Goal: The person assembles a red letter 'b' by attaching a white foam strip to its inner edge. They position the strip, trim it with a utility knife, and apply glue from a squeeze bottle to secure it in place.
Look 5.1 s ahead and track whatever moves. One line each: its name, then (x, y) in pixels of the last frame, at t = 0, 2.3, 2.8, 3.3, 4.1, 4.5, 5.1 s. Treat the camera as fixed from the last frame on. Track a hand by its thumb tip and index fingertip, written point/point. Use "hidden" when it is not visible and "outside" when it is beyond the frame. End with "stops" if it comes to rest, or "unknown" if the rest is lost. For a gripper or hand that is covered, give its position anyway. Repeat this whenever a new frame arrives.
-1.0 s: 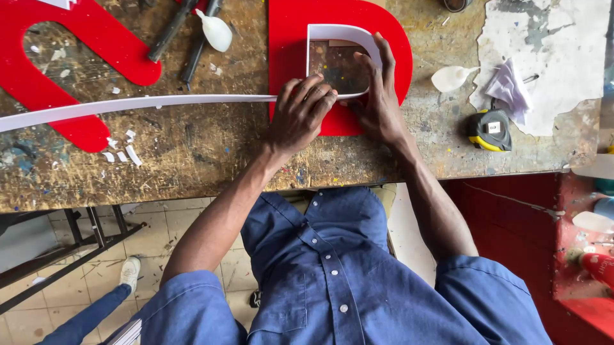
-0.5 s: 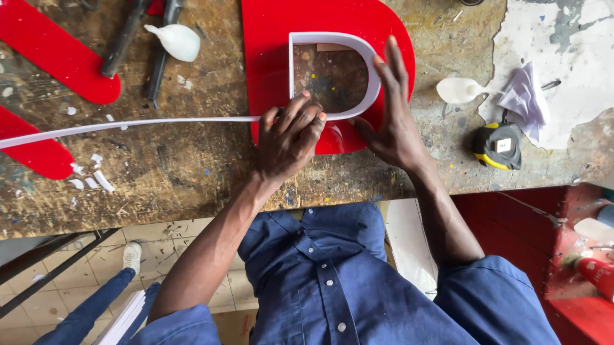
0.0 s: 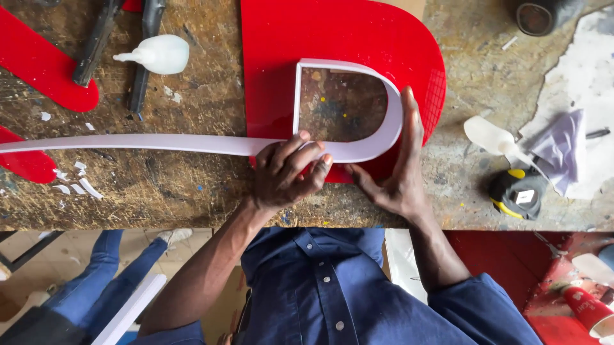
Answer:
red acrylic letter b: (273, 77) (276, 94) (274, 97) (274, 70) (275, 74) (275, 80) (274, 85)
long white foam strip: (245, 146) (225, 138) (227, 155) (225, 147) (229, 148) stops
left hand: (326, 157)/(327, 157) (304, 133)/(302, 143) (304, 146)/(301, 162) (306, 157)/(305, 158) (303, 148)/(307, 156) (304, 143)/(306, 151) (299, 146)/(308, 152)

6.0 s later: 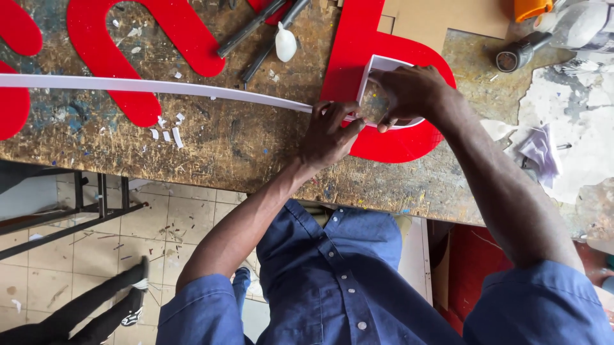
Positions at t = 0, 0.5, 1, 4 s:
red acrylic letter b: (349, 62) (351, 59) (354, 56) (357, 86)
left hand: (354, 125)/(360, 120) (355, 123)/(361, 119) (353, 118)/(361, 120) (368, 121)/(368, 118)
right hand: (383, 134)/(368, 83) (378, 134)/(361, 74) (379, 133)/(364, 74) (394, 138)/(384, 80)

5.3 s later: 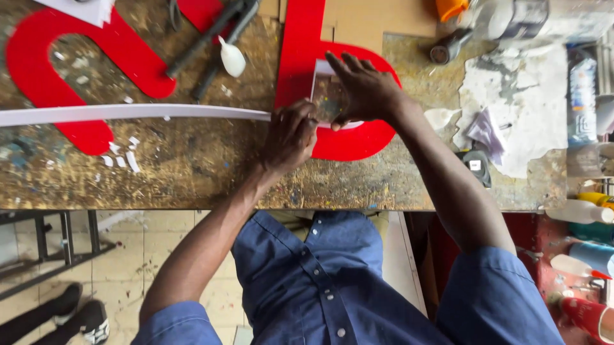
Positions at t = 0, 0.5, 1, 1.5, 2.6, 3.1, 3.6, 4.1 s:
right hand: (333, 135)/(327, 51) (332, 135)/(329, 58) (331, 129)/(333, 62) (355, 94)/(357, 52) (324, 135)/(328, 122) (321, 135)/(323, 125) (320, 143)/(323, 125) (322, 147)/(337, 128)

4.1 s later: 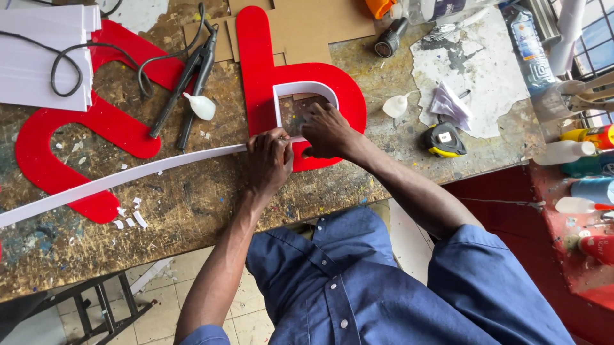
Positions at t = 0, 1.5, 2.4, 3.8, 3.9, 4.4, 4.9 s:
left hand: (287, 143)/(286, 143) (291, 140)/(291, 139) (289, 142)/(289, 134) (294, 138)/(284, 128) (293, 137)/(284, 135) stops
right hand: (302, 158)/(311, 138) (333, 121)/(341, 96) (288, 104)/(296, 73) (292, 104)/(299, 74) (291, 102)/(299, 74) (292, 100)/(299, 73) (301, 97)/(301, 80)

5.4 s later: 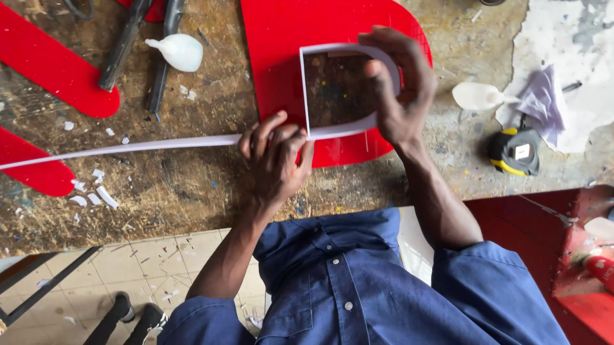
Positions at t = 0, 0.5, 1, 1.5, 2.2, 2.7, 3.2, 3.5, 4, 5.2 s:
red acrylic letter b: (275, 62) (277, 51) (286, 58) (283, 73) (280, 73) (281, 89) (278, 82) (276, 81) (278, 78) (276, 69)
long white foam strip: (230, 140) (235, 139) (252, 136) (264, 137) (256, 140) (245, 150) (251, 135) (254, 131) (255, 129) (253, 126)
left hand: (305, 131)/(303, 138) (305, 151)/(308, 150) (316, 132)/(329, 125) (326, 135)/(333, 114) (314, 127)/(332, 100) (340, 143)/(357, 118) (325, 115)/(331, 121) (323, 119)/(333, 124) (320, 119)/(336, 119) (338, 122)/(329, 134)
right hand: (371, 66)/(375, 34) (379, 64)/(384, 65) (377, 56)/(378, 42) (377, 73)/(372, 53) (376, 73)/(375, 57) (372, 67)/(371, 53) (371, 65)/(371, 51) (369, 62)/(370, 49) (351, 122)/(354, 121) (343, 105)/(346, 123)

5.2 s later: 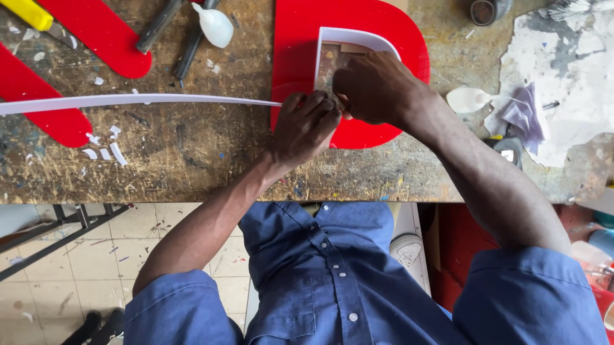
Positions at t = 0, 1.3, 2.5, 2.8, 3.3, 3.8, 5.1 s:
red acrylic letter b: (296, 48) (261, 93) (310, 132) (285, 38) (283, 48) (295, 48) (302, 50)
long white foam strip: (267, 103) (194, 144) (213, 111) (230, 122) (244, 142) (249, 146) (239, 141)
yellow utility knife: (31, 11) (45, 15) (410, 130) (399, 112) (422, 136) (427, 133) (402, 153)
left hand: (343, 109)/(335, 116) (80, 24)/outside (323, 116)/(345, 42) (320, 117)/(336, 57) (320, 119)/(344, 78) (321, 130)/(353, 84) (364, 111)/(344, 16)
right hand: (350, 96)/(350, 112) (225, 159)/(221, 150) (387, 123)/(398, 115) (367, 114)/(390, 100) (376, 130)/(414, 109) (384, 130)/(411, 116) (388, 148)/(391, 107)

